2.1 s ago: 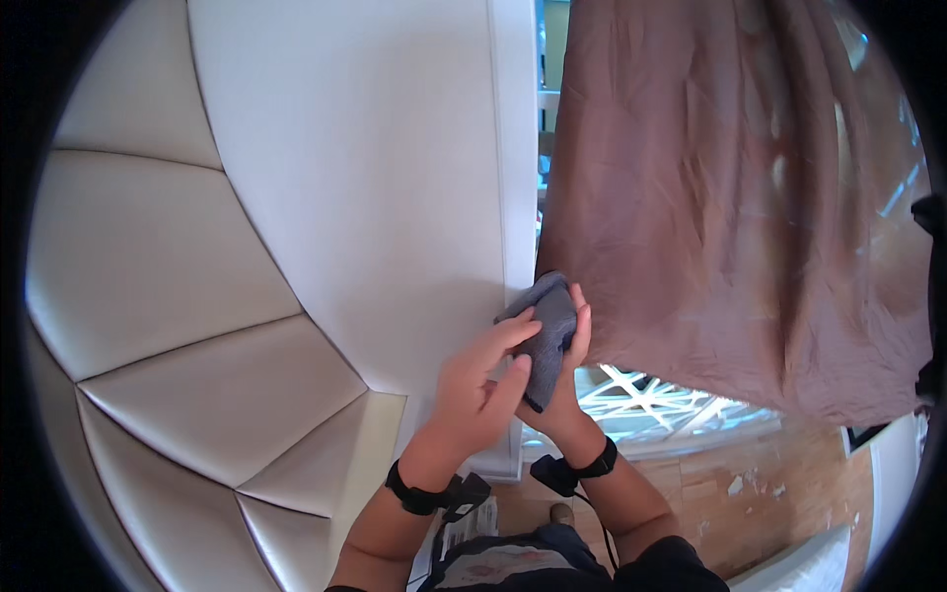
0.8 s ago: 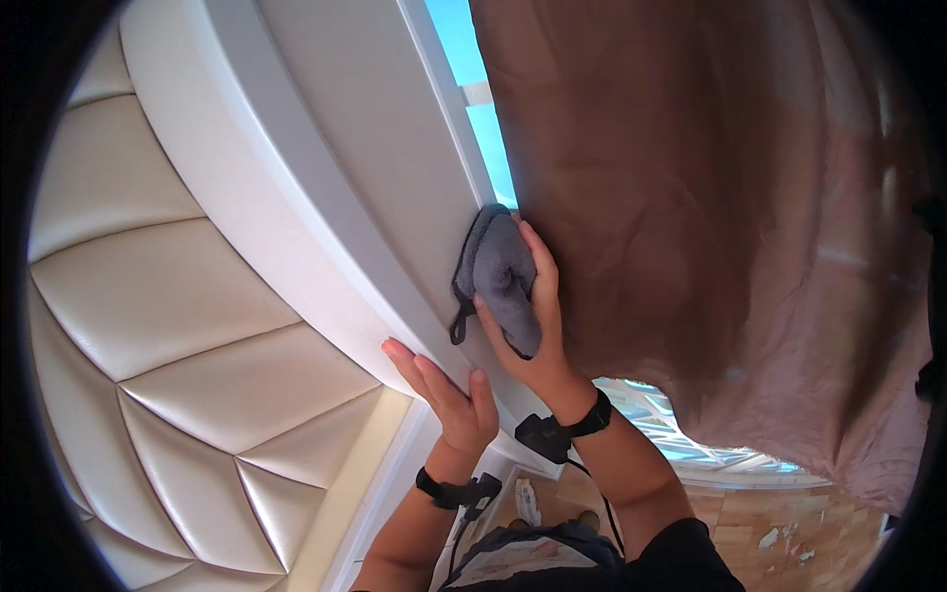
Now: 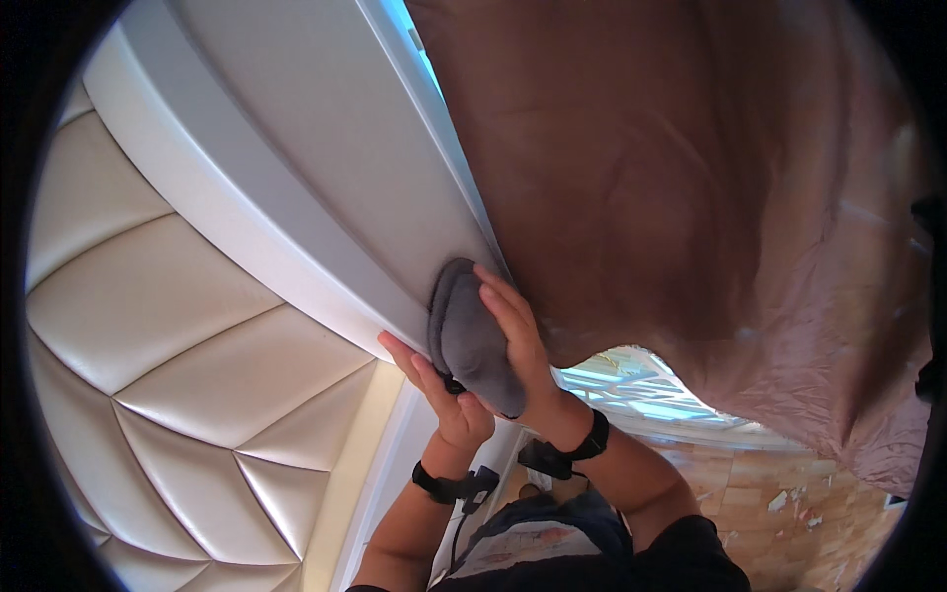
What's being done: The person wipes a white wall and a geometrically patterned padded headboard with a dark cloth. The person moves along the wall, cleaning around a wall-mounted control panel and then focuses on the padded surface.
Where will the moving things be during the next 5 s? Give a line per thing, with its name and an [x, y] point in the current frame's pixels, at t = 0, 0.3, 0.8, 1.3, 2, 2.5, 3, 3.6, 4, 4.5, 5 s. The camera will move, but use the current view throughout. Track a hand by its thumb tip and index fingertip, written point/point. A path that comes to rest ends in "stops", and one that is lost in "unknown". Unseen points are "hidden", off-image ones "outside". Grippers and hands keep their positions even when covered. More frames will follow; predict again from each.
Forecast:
dark gray cleaning cloth: [471, 337] [513, 368] [498, 358] [518, 353] [504, 407] [518, 401] [543, 400] [485, 412] [471, 388] [488, 401] [447, 377]
left hand: [469, 386]/[409, 348] [485, 398]/[435, 371] [511, 403]/[508, 375] [503, 394]/[498, 367] [509, 423]/[486, 385] [513, 416]/[499, 383] [524, 430]/[515, 399] [498, 456]/[476, 418] [454, 429]/[429, 392] [472, 427]/[453, 401] [435, 400]/[411, 381]
right hand: [458, 365]/[488, 282] [498, 386]/[526, 333] [491, 387]/[513, 324] [505, 371]/[531, 321] [487, 413]/[491, 377] [503, 414]/[525, 373] [524, 398]/[544, 370] [472, 434]/[498, 394] [460, 407]/[447, 398] [490, 421]/[479, 404] [448, 403]/[427, 389]

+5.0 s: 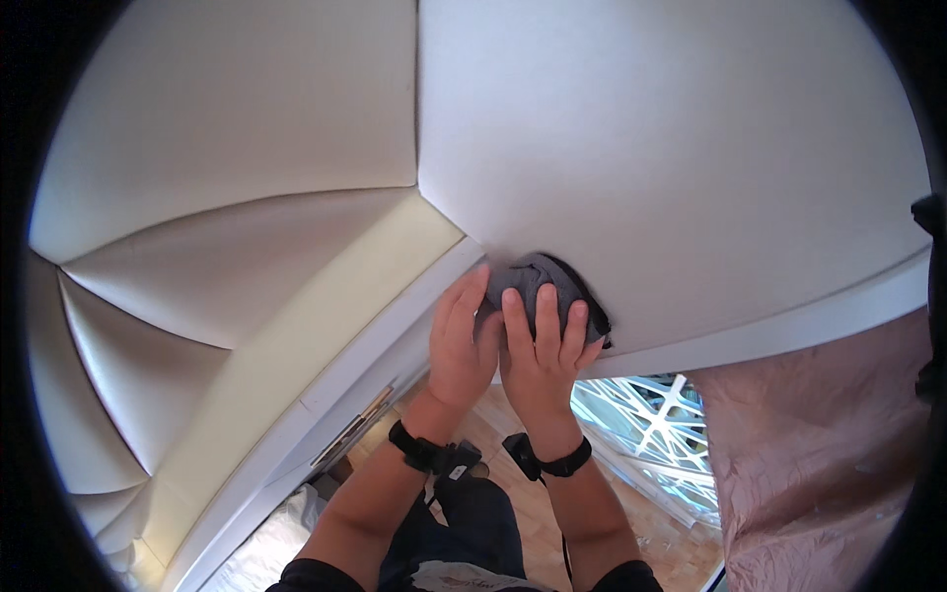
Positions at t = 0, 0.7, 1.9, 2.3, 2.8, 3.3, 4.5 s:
dark gray cleaning cloth: [545, 295] [563, 349] [494, 310] [484, 331] [520, 348] [490, 356] [486, 351]
left hand: [493, 313]/[486, 269] [526, 366]/[521, 330] [467, 323]/[459, 304] [465, 346]/[459, 331] [498, 355]/[492, 343] [473, 368]/[471, 354] [469, 364]/[464, 352]
right hand: [509, 326]/[501, 294] [539, 372]/[530, 350] [475, 330]/[469, 309] [472, 353]/[463, 337] [504, 360]/[502, 345] [481, 373]/[474, 358] [476, 369]/[468, 354]

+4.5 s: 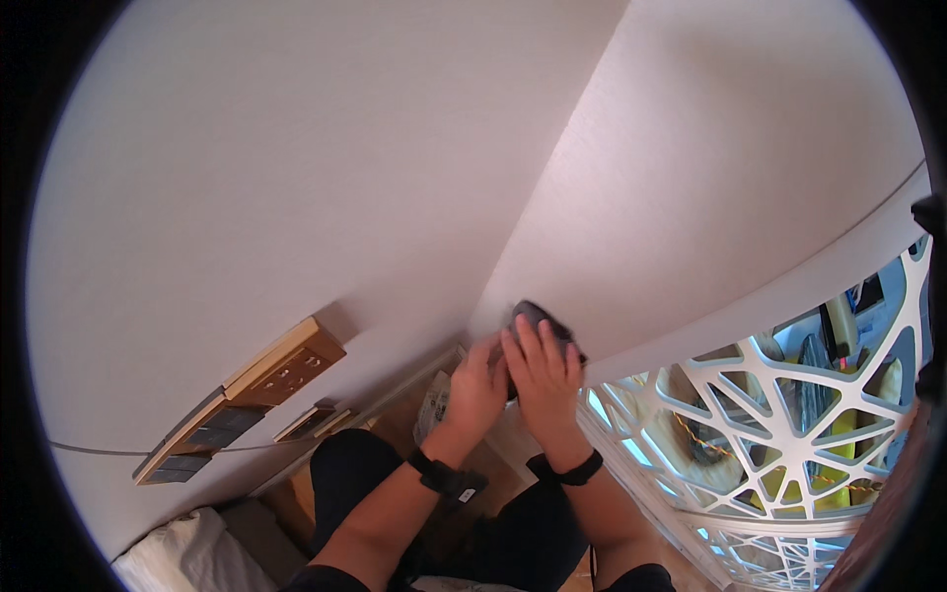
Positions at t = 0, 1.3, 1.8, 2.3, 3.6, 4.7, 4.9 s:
dark gray cleaning cloth: [540, 334] [712, 329] [646, 357] [671, 316] [573, 372] [589, 358] [555, 375]
left hand: [504, 357]/[499, 335] [719, 410]/[756, 367] [627, 404]/[653, 381] [651, 336]/[693, 314] [556, 381]/[583, 352] [524, 390]/[528, 351] [517, 391]/[519, 352]
right hand: [518, 365]/[508, 335] [677, 339]/[724, 309] [585, 390]/[655, 358] [637, 312]/[704, 295] [550, 373]/[596, 352] [569, 355]/[620, 337] [541, 373]/[576, 357]

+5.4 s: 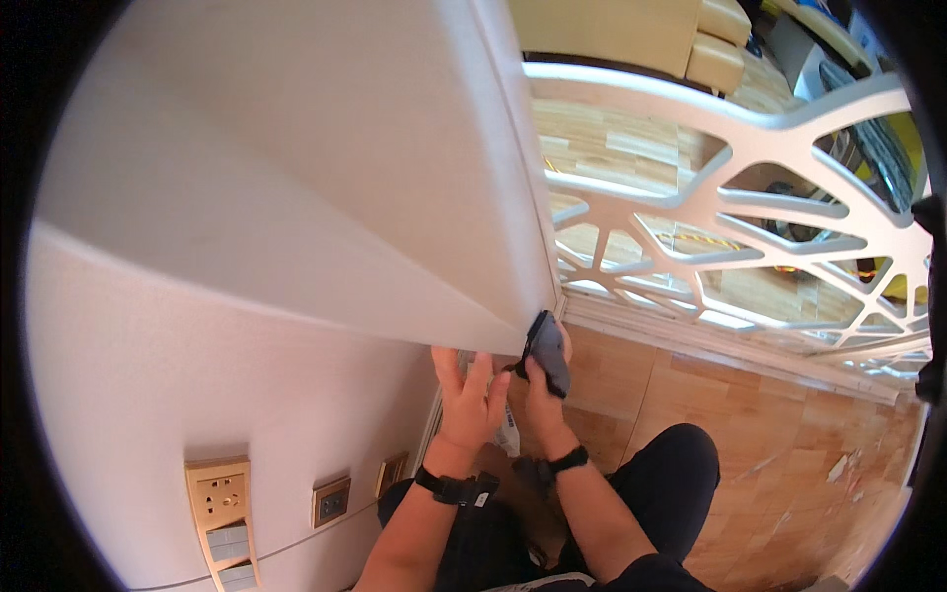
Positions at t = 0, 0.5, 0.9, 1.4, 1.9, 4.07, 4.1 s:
dark gray cleaning cloth: [546, 352] [489, 342] [521, 341] [462, 317] [527, 338] hidden hidden
left hand: [503, 373]/[486, 340] [456, 369]/[424, 326] [504, 358]/[492, 345] [457, 339]/[445, 323] [520, 358]/[520, 353] unknown
right hand: [519, 359]/[549, 325] [463, 370]/[453, 353] [513, 369]/[496, 346] [459, 351]/[433, 327] [522, 370]/[501, 348] unknown

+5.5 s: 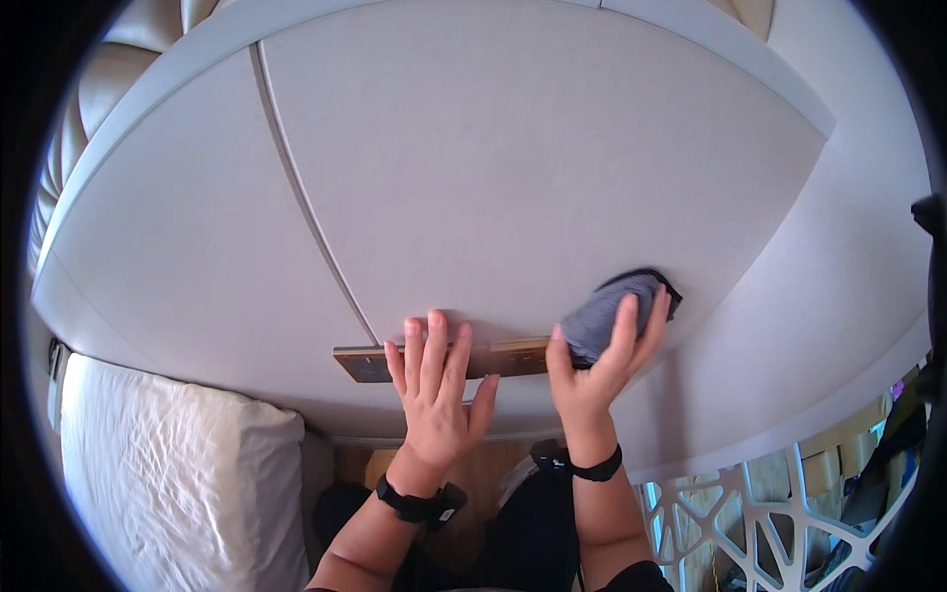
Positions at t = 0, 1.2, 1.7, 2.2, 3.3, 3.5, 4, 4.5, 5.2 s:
dark gray cleaning cloth: [614, 315] [492, 371] [394, 377] [545, 370] [621, 351] [677, 316] [628, 374] [564, 402] [428, 410]
left hand: [488, 377]/[462, 326] [378, 390]/[372, 356] [375, 411]/[364, 374] [518, 432]/[533, 402] [601, 419]/[611, 374] [655, 385]/[677, 341] [610, 416]/[630, 390] [555, 435]/[566, 413] [425, 447]/[413, 423]
right hand: [565, 328]/[635, 293] [495, 403]/[507, 341] [393, 412]/[393, 348] [523, 391]/[551, 359] [597, 366]/[616, 343] [658, 329]/[685, 299] [614, 381]/[639, 365] [539, 411]/[571, 401] [423, 435]/[420, 410]

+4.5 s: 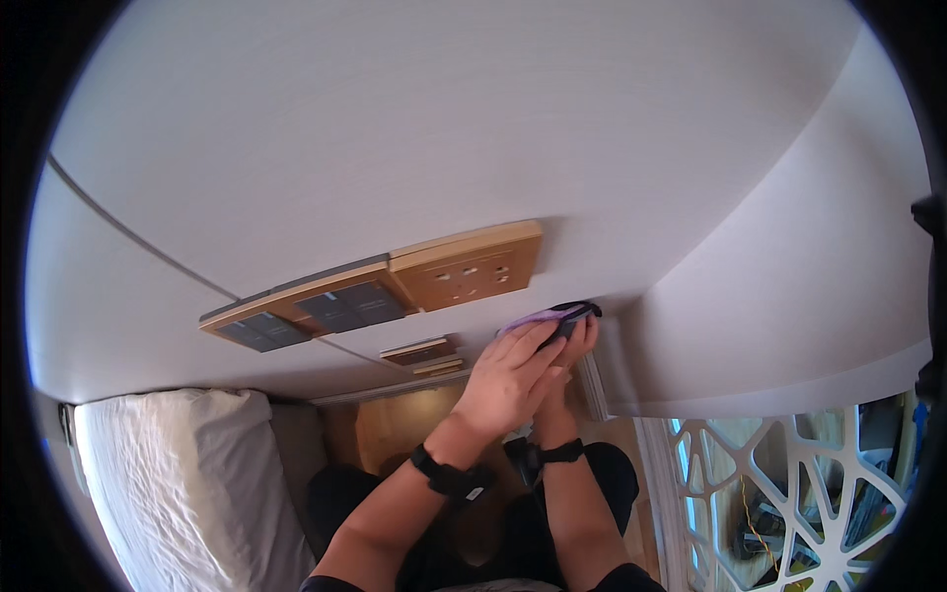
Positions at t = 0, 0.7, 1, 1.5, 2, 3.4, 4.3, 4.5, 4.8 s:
dark gray cleaning cloth: [556, 321] [379, 361] [429, 356] [451, 371] [425, 381] [350, 380] [403, 382] [404, 383] [332, 368]
left hand: [551, 370]/[561, 339] [385, 409]/[364, 383] [431, 413]/[414, 385] [447, 397]/[436, 380] [431, 402]/[413, 387] [353, 405]/[321, 370] [402, 398]/[388, 382] [404, 398]/[390, 385] [336, 395]/[306, 372]
right hand: [527, 335]/[567, 318] [379, 395]/[366, 364] [419, 385]/[408, 356] [442, 384]/[440, 368] [421, 396]/[413, 378] [349, 408]/[356, 379] [408, 400]/[401, 380] [407, 401]/[401, 380] [342, 399]/[329, 383]

